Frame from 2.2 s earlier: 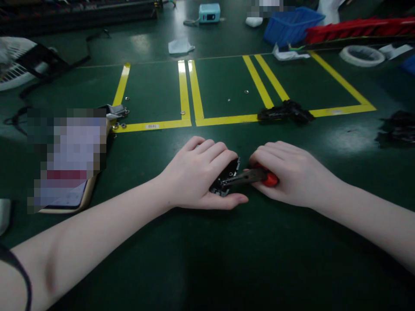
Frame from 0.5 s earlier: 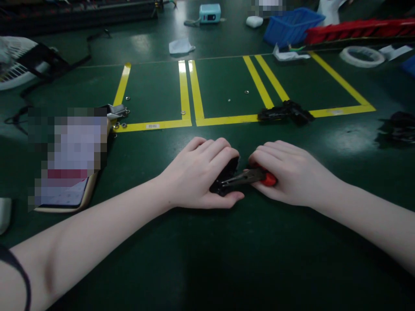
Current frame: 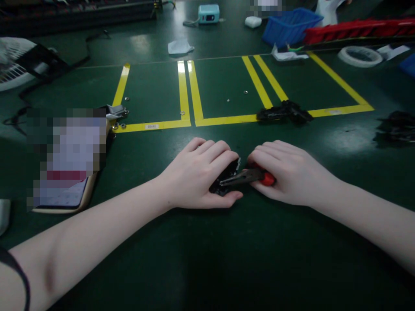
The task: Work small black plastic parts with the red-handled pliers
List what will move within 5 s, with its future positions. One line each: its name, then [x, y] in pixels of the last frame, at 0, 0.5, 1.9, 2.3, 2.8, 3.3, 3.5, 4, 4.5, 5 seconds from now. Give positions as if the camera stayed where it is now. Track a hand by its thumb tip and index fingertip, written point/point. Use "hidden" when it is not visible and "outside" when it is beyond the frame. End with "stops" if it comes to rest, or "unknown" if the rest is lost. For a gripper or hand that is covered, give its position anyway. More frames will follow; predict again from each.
red-handled needle-nose pliers: [259, 175] [259, 175] [259, 180] [259, 181] [260, 186] [264, 179] [267, 172] [271, 154] [267, 144] [268, 144]
small black plastic part: [224, 177] [224, 176] [225, 187] [224, 191] [225, 191] [225, 189] [222, 192] [225, 180] [226, 180] [230, 181]
left hand: [242, 196]/[237, 162] [238, 192]/[237, 161] [243, 215]/[239, 173] [246, 230]/[237, 174] [247, 225]/[233, 172] [246, 218]/[236, 172] [245, 218]/[241, 173] [232, 193]/[244, 163] [221, 186]/[220, 172] [220, 185]/[213, 180]
right hand: [249, 175]/[253, 172] [249, 174]/[251, 171] [247, 178]/[249, 172] [247, 178]/[248, 172] [250, 177]/[252, 175] [250, 171]/[255, 173] [251, 168]/[253, 166] [254, 158]/[252, 148] [254, 148]/[255, 135] [272, 146]/[264, 148]

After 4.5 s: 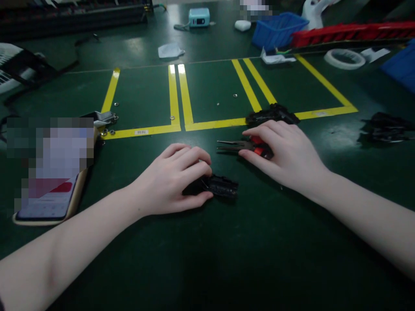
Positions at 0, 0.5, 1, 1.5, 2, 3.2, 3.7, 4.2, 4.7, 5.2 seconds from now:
small black plastic part: [214, 185] [218, 185] [221, 179] [220, 171] [221, 169] [223, 169] [212, 175] [219, 184] [220, 188] [221, 198]
left hand: [209, 191]/[209, 176] [208, 190]/[202, 184] [207, 187]/[201, 183] [207, 178]/[203, 169] [200, 172]/[202, 169] [223, 182]/[224, 180] [220, 186]/[224, 167] [225, 202]/[233, 171] [224, 197]/[248, 165] [223, 202]/[243, 182]
right hand: [242, 151]/[243, 138] [257, 150]/[250, 152] [237, 176]/[234, 167] [233, 179]/[227, 163] [232, 178]/[227, 161] [230, 183]/[224, 185] [230, 177]/[223, 178] [232, 185]/[228, 185] [233, 191]/[230, 194] [238, 187]/[233, 192]

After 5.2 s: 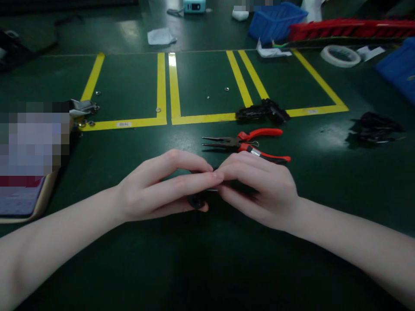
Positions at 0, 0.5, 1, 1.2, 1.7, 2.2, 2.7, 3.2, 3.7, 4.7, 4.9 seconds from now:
red-handled needle-nose pliers: [244, 143] [244, 143] [244, 143] [244, 143] [244, 143] [244, 143] [244, 143] [246, 147] [243, 139] [240, 146] [237, 152]
small black plastic part: [198, 195] [200, 196] [200, 197] [201, 196] [201, 191] [203, 190] [206, 177] [209, 176] [199, 174] [209, 173] [209, 176]
left hand: [201, 199]/[221, 178] [203, 201]/[221, 182] [202, 199]/[220, 182] [203, 200]/[220, 180] [200, 194]/[217, 175] [203, 195]/[219, 177] [203, 187]/[211, 166] [198, 181]/[210, 170] [187, 178]/[196, 166] [197, 179]/[201, 177] [196, 178]/[202, 177]
right hand: [217, 184]/[211, 189] [215, 191]/[211, 195] [215, 192]/[211, 193] [215, 194]/[212, 195] [216, 189]/[214, 192] [217, 188]/[214, 193] [216, 181]/[215, 173] [237, 151]/[230, 143] [258, 158]/[256, 128] [258, 160]/[258, 132] [256, 165]/[254, 137]

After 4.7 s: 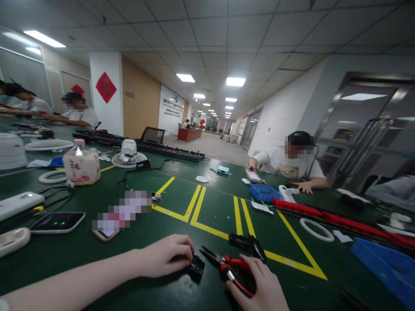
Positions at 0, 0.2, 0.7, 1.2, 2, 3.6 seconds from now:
red-handled needle-nose pliers: [226, 264] [222, 269] [222, 269] [224, 267] [225, 271] [218, 284]
small black plastic part: [196, 264] [195, 267] [195, 269] [194, 267] [188, 262] [189, 273]
left hand: [187, 265]/[190, 265] [187, 264]/[190, 265] [187, 275]/[189, 267] [187, 272]/[192, 266] [182, 272]/[194, 245] [182, 276]/[194, 263]
right hand: [231, 277]/[237, 256] [228, 280]/[233, 258] [229, 286]/[232, 257] [230, 279]/[231, 259] [230, 282]/[234, 260] [222, 295]/[225, 265]

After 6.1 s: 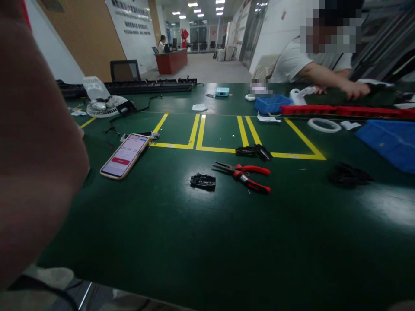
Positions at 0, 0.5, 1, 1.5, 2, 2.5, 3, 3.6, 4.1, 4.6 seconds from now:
red-handled needle-nose pliers: [239, 173] [239, 173] [242, 172] [242, 181] [235, 193] stops

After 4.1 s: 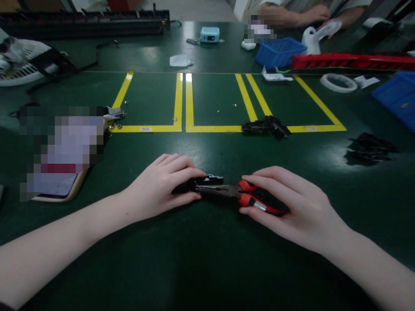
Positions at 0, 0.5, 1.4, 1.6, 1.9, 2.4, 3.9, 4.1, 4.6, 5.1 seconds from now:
red-handled needle-nose pliers: [245, 193] [249, 195] [236, 197] [236, 196] [234, 196] [250, 197] hidden hidden hidden hidden
small black plastic part: [205, 184] [205, 184] [206, 183] [206, 183] [205, 183] [205, 185] [210, 189] [209, 188] [211, 190] [211, 186]
left hand: [197, 192]/[206, 175] [197, 192]/[206, 175] [199, 194]/[205, 175] [200, 194]/[205, 174] [199, 193]/[205, 174] [198, 194]/[207, 175] [194, 189]/[202, 191] [194, 187]/[201, 191] [198, 186]/[204, 188] [197, 192]/[205, 186]
right hand: [248, 207]/[244, 180] [248, 207]/[244, 181] [251, 207]/[247, 182] [251, 206]/[246, 180] [249, 205]/[246, 180] [250, 200]/[250, 175] [253, 211]/[253, 183] [244, 215]/[248, 184] [240, 228]/[236, 197] [253, 196]/[250, 170]

